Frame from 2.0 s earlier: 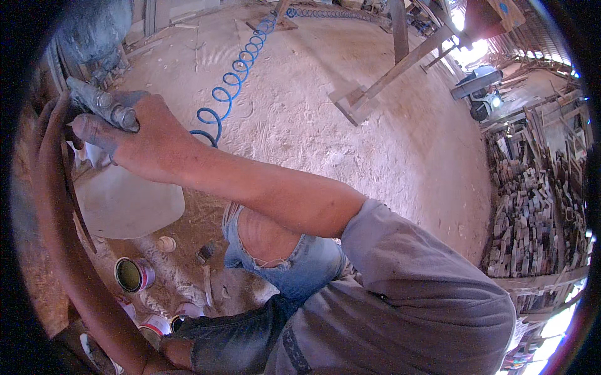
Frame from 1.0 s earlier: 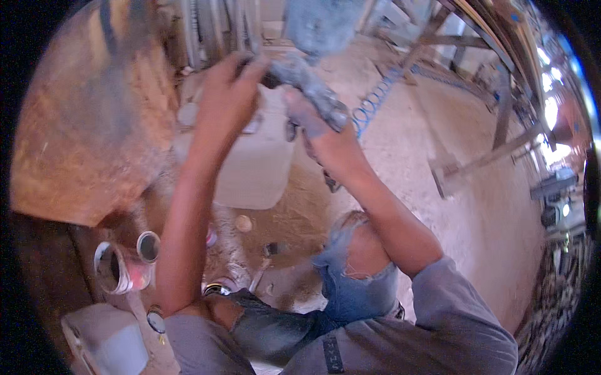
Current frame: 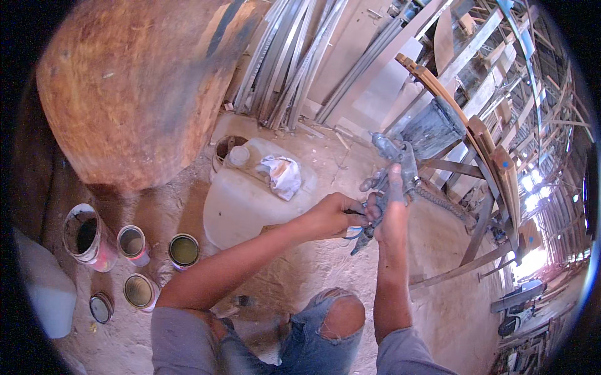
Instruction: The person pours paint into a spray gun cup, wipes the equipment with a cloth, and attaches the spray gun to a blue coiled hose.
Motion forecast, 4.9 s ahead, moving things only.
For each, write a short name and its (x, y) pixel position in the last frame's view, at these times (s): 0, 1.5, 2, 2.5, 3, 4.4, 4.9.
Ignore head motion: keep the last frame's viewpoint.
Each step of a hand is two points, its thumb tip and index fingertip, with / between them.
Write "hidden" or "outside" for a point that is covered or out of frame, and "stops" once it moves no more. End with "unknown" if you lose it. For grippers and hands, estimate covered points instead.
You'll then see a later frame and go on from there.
grey spray gun with paint cup: (409, 153) (377, 183) (397, 187) (384, 191) (394, 201) (411, 189) (410, 189)
short wooden slat: (272, 229) (272, 229) (304, 148) (326, 161) (293, 150) (298, 199) (298, 199)
blue coiled air hose: (353, 232) (386, 202) (362, 240) (388, 204) (358, 244) (364, 225) (363, 226)
left hand: (365, 225)/(368, 222) (320, 134)/(319, 137) (283, 147)/(282, 134) (298, 154)/(300, 148) (263, 135)/(265, 129) (356, 252)/(361, 245) (358, 251)/(360, 245)
right hand: (398, 166)/(379, 180) (349, 220)/(352, 210) (377, 208)/(369, 211) (367, 213)/(358, 217) (370, 224)/(364, 218) (393, 206)/(376, 205) (396, 207)/(377, 209)

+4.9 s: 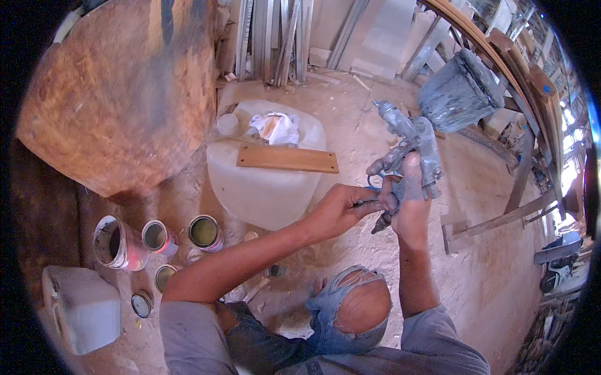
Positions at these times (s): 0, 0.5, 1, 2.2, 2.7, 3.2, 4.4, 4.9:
grey spray gun with paint cup: (430, 126) (431, 139) (425, 143) (418, 153) (409, 156) (386, 173) (350, 182) (393, 163)
short wooden slat: (287, 158) (288, 159) (289, 138) (283, 144) stops
stained white cloth: (275, 128) (275, 128) (275, 128) (275, 128) (262, 116) (102, 96) (99, 150) (119, 139)
blue coiled air hose: (376, 180) (381, 197) (380, 202) (377, 197) (368, 216) (394, 182) (393, 172) (403, 172)
left hand: (378, 210)/(382, 202) (244, 169)/(243, 134) (247, 161)/(240, 128) (241, 118)/(245, 92) (252, 112)/(256, 102) (88, 80)/(93, 68) (68, 126)/(85, 108) (60, 99)/(83, 81)
right hand: (414, 152)/(392, 156) (418, 163)/(402, 165) (412, 166)/(395, 172) (406, 181)/(389, 185) (393, 189)/(380, 190) (382, 219)/(370, 212) (346, 236)/(344, 225) (392, 201)/(384, 208)

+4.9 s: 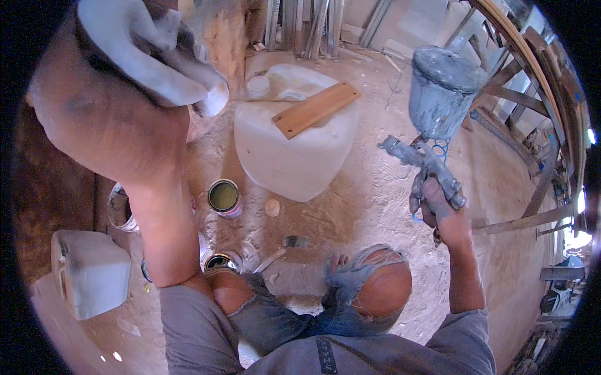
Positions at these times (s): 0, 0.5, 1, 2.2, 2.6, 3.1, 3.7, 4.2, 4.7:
grey spray gun with paint cup: (430, 139) (433, 136) (402, 145) (444, 152) (389, 172) (444, 153) (442, 108) (398, 127) (454, 108)
stained white cloth: (155, 56) (173, 56) (177, 60) (207, 61) (151, 49) (190, 44) (174, 29) (154, 28) (194, 20)
blue coiled air hose: (439, 150) (445, 146) (440, 142) (445, 158) (445, 143) (442, 161) (425, 185) (439, 121) (440, 173)
left hand: (88, 30)/(117, 13) (98, 31)/(132, 22) (91, 47)/(148, 29) (200, 42)/(203, 36) (131, 33)/(132, 17) (174, 26)/(177, 12) (150, 13)/outside (119, 15)/outside (167, 4)/outside
right hand: (427, 176)/(416, 185) (430, 172)/(419, 178) (405, 189)/(393, 183) (434, 187)/(420, 186) (398, 228)/(384, 223) (438, 184)/(425, 188) (441, 136)/(431, 154) (429, 177)/(400, 154) (458, 138)/(445, 154)

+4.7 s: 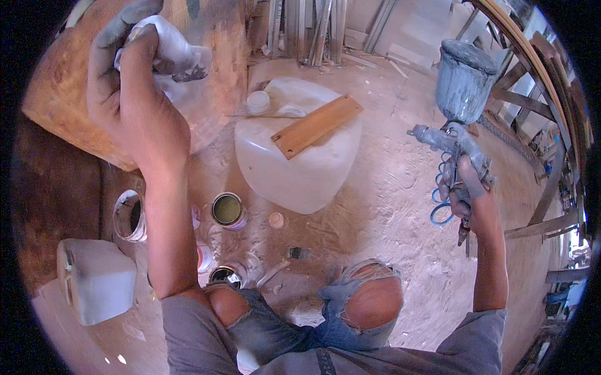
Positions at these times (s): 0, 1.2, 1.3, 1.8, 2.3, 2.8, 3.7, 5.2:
grey spray gun with paint cup: (458, 124) (469, 159) (468, 163) (452, 170) (448, 167) (445, 166) (442, 168) (440, 160)
short wooden slat: (316, 126) (316, 126) (316, 126) (316, 126) (316, 126) (326, 121) (318, 108) (90, 129)
stained white cloth: (171, 54) (235, 58) (252, 57) (274, 95) (281, 88) stops
blue coiled air hose: (441, 192) (440, 196) (440, 197) (425, 222) (418, 219) (417, 219) stops
left hand: (145, 34)/(150, 13) (219, 43)/(222, 32) (241, 39)/(248, 33) (278, 77)/(276, 74) (281, 85)/(277, 72) (321, 147)/(314, 96) (281, 139)/(291, 79) (110, 180)/(67, 161)
right hand: (461, 157)/(448, 172) (463, 182)/(444, 187) (462, 192)/(444, 195) (448, 197)/(435, 201) (442, 194)/(429, 199) (440, 193)/(425, 200) (434, 198)/(425, 204) (430, 191)/(422, 194)

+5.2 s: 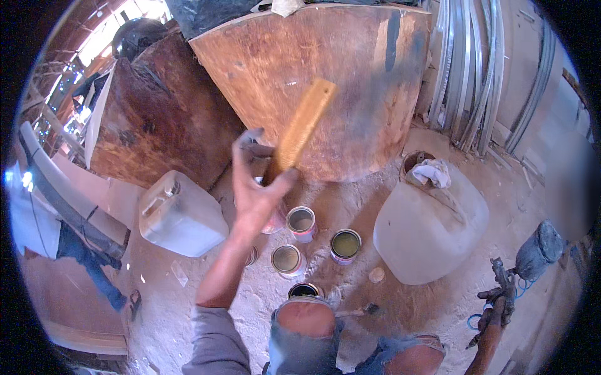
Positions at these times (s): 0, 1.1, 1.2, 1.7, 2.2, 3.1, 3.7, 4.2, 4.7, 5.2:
grey spray gun with paint cup: (518, 272) (539, 272) (551, 268) (567, 211) hidden hidden hidden hidden hidden hidden
short wooden slat: (300, 129) outside outside (101, 49) (128, 60) (118, 42) hidden hidden hidden hidden
left hand: (294, 171)/(262, 134) outside outside (90, 74)/(91, 67) (122, 79)/(121, 72) (143, 44)/(147, 40) (98, 172)/(173, 147) unknown
right hand: (500, 296)/(493, 297) (493, 331)/(497, 313) (498, 342)/(509, 315) (539, 310)/(520, 302) (570, 262)/(544, 287) unknown

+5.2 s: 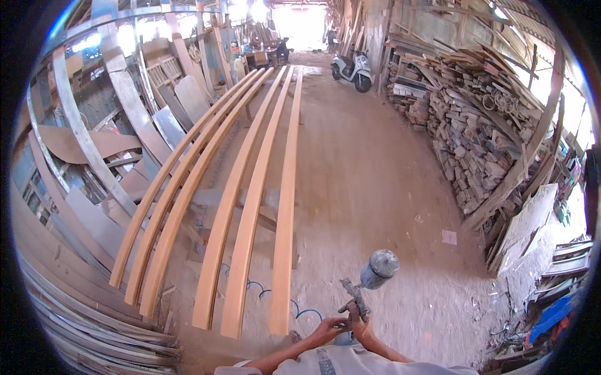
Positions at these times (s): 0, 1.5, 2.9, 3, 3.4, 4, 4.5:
grey spray gun with paint cup: (368, 284) (373, 278) (357, 287) (358, 288) (357, 289) (384, 279) (379, 277)
blue coiled air hose: (265, 292) (294, 306) (264, 293) (265, 293) (263, 291) (302, 308) (297, 310)
left hand: (347, 328)/(350, 322) (337, 312)/(338, 316) (334, 291)/(338, 284) (335, 293)/(340, 284) (333, 290)/(341, 285) (355, 328)/(360, 325) (352, 323)/(355, 319)
right hand: (351, 305)/(346, 309) (354, 301)/(351, 306) (341, 311)/(340, 309) (342, 311)/(341, 310) (342, 312)/(341, 311) (364, 299)/(358, 305) (359, 295)/(351, 299)

